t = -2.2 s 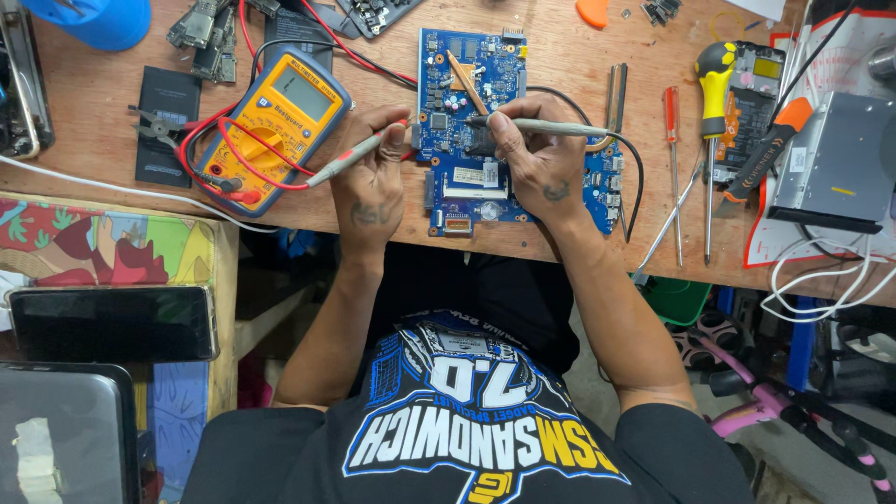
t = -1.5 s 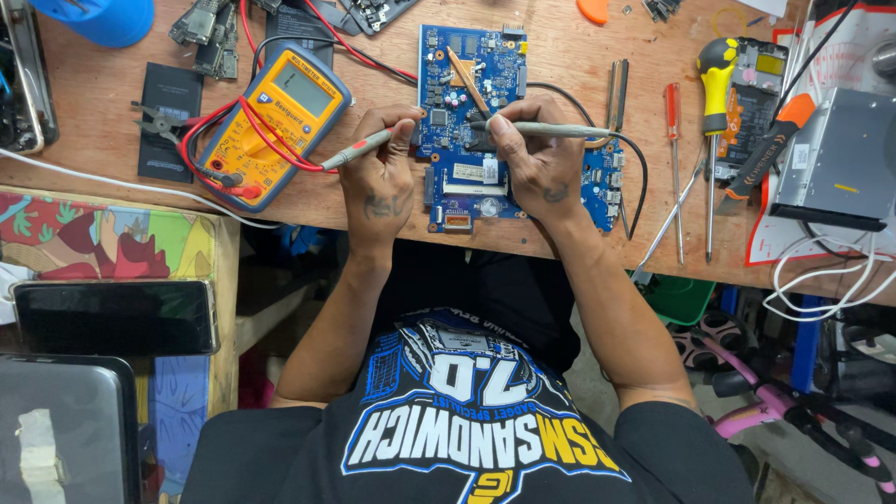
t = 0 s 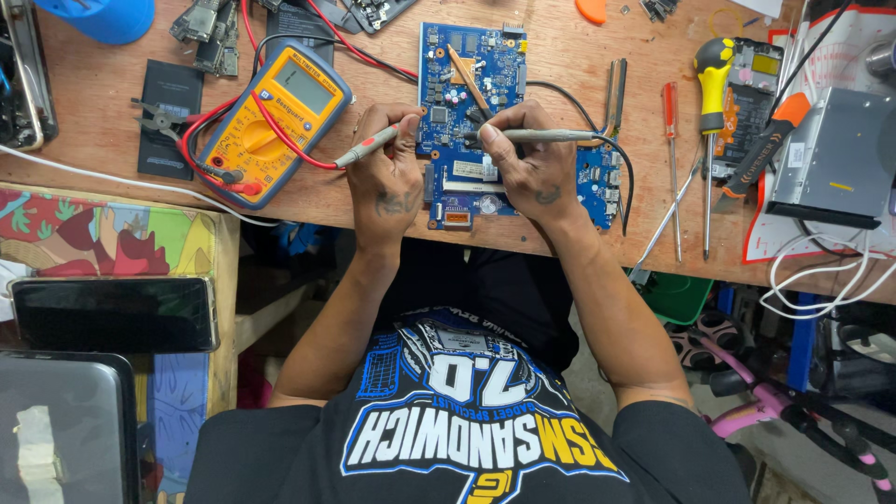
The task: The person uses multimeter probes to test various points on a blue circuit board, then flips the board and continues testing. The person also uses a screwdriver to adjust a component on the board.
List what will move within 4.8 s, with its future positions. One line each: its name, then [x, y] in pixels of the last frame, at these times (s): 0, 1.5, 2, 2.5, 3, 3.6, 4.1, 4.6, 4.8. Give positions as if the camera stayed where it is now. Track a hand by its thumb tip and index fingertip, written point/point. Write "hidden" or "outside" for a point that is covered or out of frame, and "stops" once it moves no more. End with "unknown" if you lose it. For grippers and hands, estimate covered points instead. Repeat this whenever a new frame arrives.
grey multimeter probe with black lead: [535, 136] [557, 127] [654, 124] [692, 85] [701, 111] [657, 143] stops
right hand: [483, 128]/[490, 132] [512, 120]/[513, 127] [632, 96]/[617, 113] [667, 62]/[645, 61] [639, 109]/[651, 103] [598, 126]/[615, 133] stops

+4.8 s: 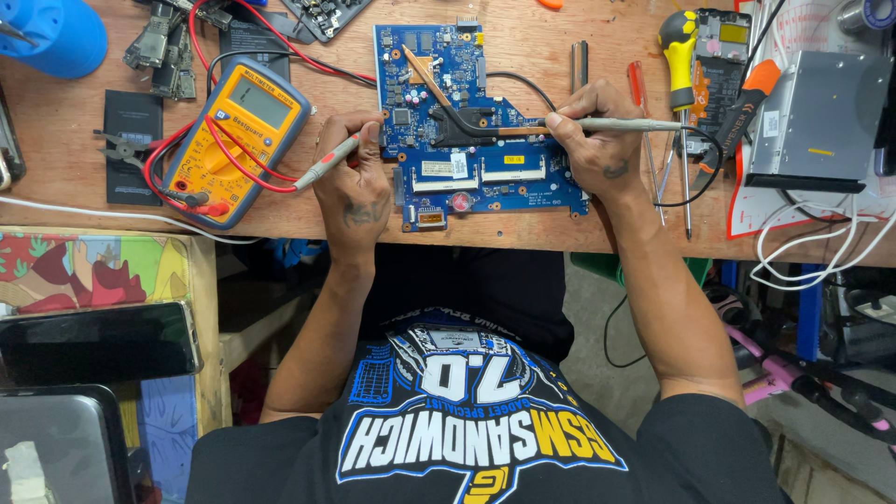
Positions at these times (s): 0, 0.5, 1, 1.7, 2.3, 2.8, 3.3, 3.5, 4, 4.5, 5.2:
grey multimeter probe with black lead: [612, 125] [612, 125] [611, 125] [610, 124] [608, 124] [608, 124] [589, 89] [549, 74] [522, 102] [509, 125] [542, 115]

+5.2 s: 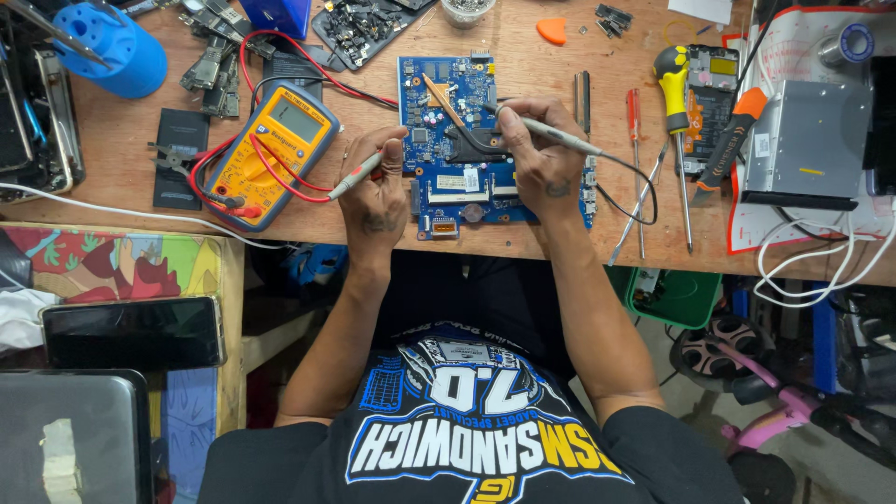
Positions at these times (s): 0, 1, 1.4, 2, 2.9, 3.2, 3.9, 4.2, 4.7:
grey multimeter probe with red lead: [363, 169] [384, 176] [386, 176] [386, 174] [373, 167] [363, 133] [371, 130] stops
grey multimeter probe with black lead: [546, 132] [529, 152] [520, 156] [556, 102] [588, 60] [620, 56] [622, 124] stops
red-handled screwdriver: [636, 154] [636, 154] [636, 154] [636, 154] [636, 154] [636, 154] [636, 154] [646, 144] [657, 207]
left hand: [399, 139]/[404, 133] [432, 152]/[429, 152] [431, 156]/[424, 141] [430, 154]/[424, 141] [423, 152]/[420, 153] [417, 149]/[414, 148] [421, 149]/[420, 154] stops
right hand: [507, 113]/[507, 111] [485, 143]/[489, 138] [485, 144]/[494, 144] [538, 85]/[540, 100] [542, 87]/[550, 69] [613, 89]/[606, 71] [657, 123]/[678, 120] [631, 179]/[646, 165] [681, 233]/[663, 204]

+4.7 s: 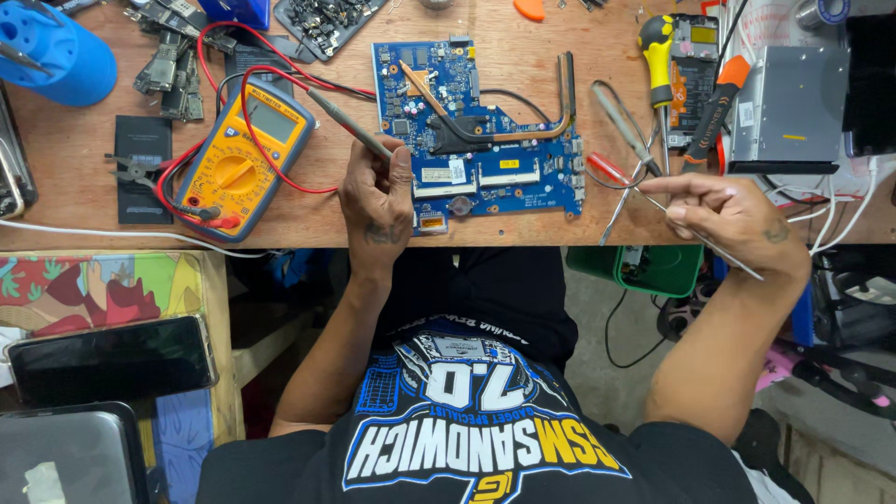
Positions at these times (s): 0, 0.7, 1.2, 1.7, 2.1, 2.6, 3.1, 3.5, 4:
grey multimeter probe with red lead: [353, 127] [352, 127] [343, 120] [332, 116] [339, 115] [339, 113] [347, 116] stops
red-handled screwdriver: [647, 197] [752, 149] [662, 58] [548, 64] [542, 74] [536, 75] [531, 67] [534, 73] [534, 73]
left hand: [405, 148]/[402, 153] [405, 145]/[402, 155] [388, 146]/[376, 131] [367, 139]/[338, 122] [361, 146]/[328, 107] [374, 143]/[355, 119] [504, 108]/[501, 110] [504, 114]/[505, 113] [503, 115]/[502, 114]
right hand: [669, 215]/[651, 186] [745, 196]/[787, 165] [595, 103]/[645, 62] [516, 87]/[538, 70] [509, 95]/[535, 85] [502, 96]/[528, 82] [496, 100]/[520, 80] [512, 70]/[593, 8] [526, 72]/[563, 1]

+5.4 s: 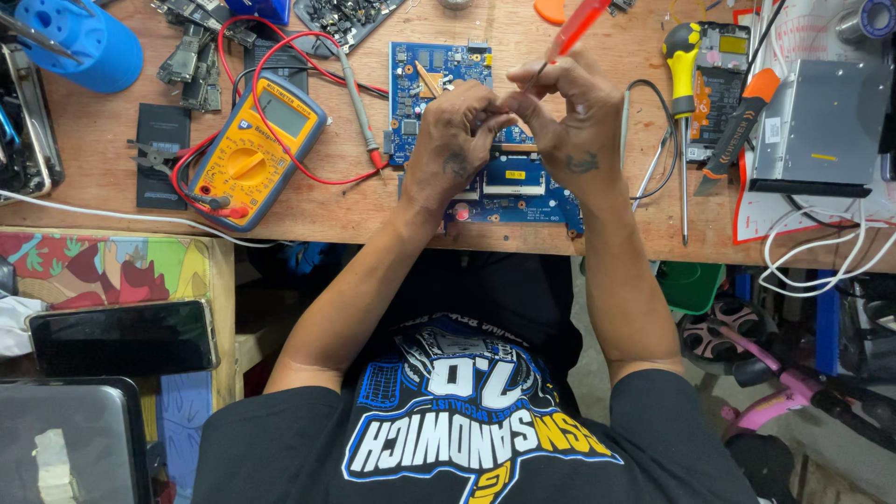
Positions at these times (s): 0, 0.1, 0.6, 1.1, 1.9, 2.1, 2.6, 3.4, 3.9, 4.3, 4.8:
red-handled screwdriver: [545, 64] [544, 67] [548, 61] [557, 51] [627, 28] [626, 29] [611, 34] [556, 72] [531, 87] [525, 100] [526, 105]
left hand: [516, 116]/[507, 116] [518, 118]/[507, 115] [508, 115]/[508, 111] [502, 133]/[497, 122] [502, 128]/[495, 123] [505, 118]/[491, 119] [519, 76]/[519, 76] [471, 148]/[472, 136] [471, 148]/[468, 140] [473, 129]/[475, 126] [541, 107]/[533, 100]
right hand: [503, 98]/[516, 74] [509, 93]/[518, 71] [511, 98]/[518, 72] [526, 90]/[533, 54] [572, 55]/[594, 17] [574, 52]/[596, 16] [568, 55]/[588, 20] [512, 108]/[524, 85] [500, 118]/[508, 105] [498, 127]/[511, 124] [514, 130]/[513, 121]

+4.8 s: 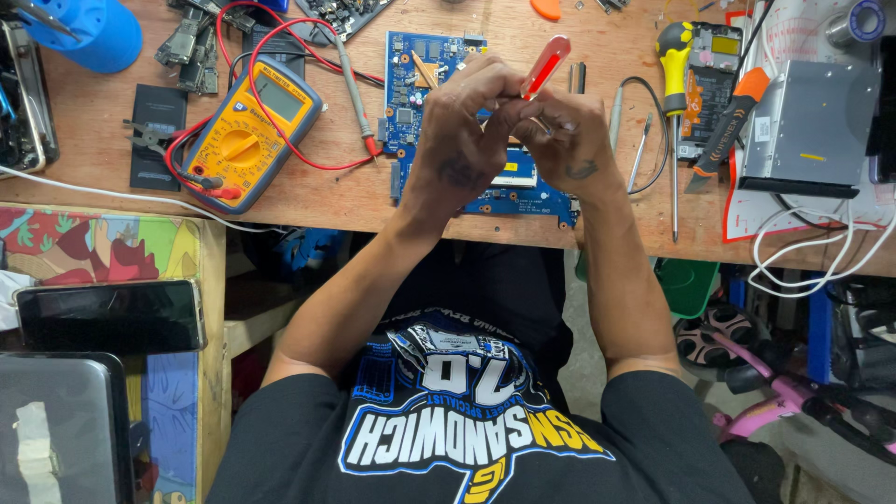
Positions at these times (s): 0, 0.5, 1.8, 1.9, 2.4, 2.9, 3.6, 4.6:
red-handled screwdriver: [526, 97] [533, 87] [525, 97] [526, 94] [529, 90] [527, 81] [565, 49] [634, 29]
left hand: [541, 98]/[533, 91] [553, 102]/[543, 63] [539, 101]/[507, 107] [547, 102]/[511, 106] [536, 100]/[520, 95] [530, 104]/[517, 84] [507, 141]/[500, 134] [500, 55]/[502, 55]
right hand: [514, 123]/[513, 114] [512, 122]/[515, 110] [503, 135]/[509, 120] [499, 129]/[517, 114] [502, 131]/[503, 114] [506, 115]/[509, 103] [530, 91]/[530, 76] [590, 48]/[602, 34]

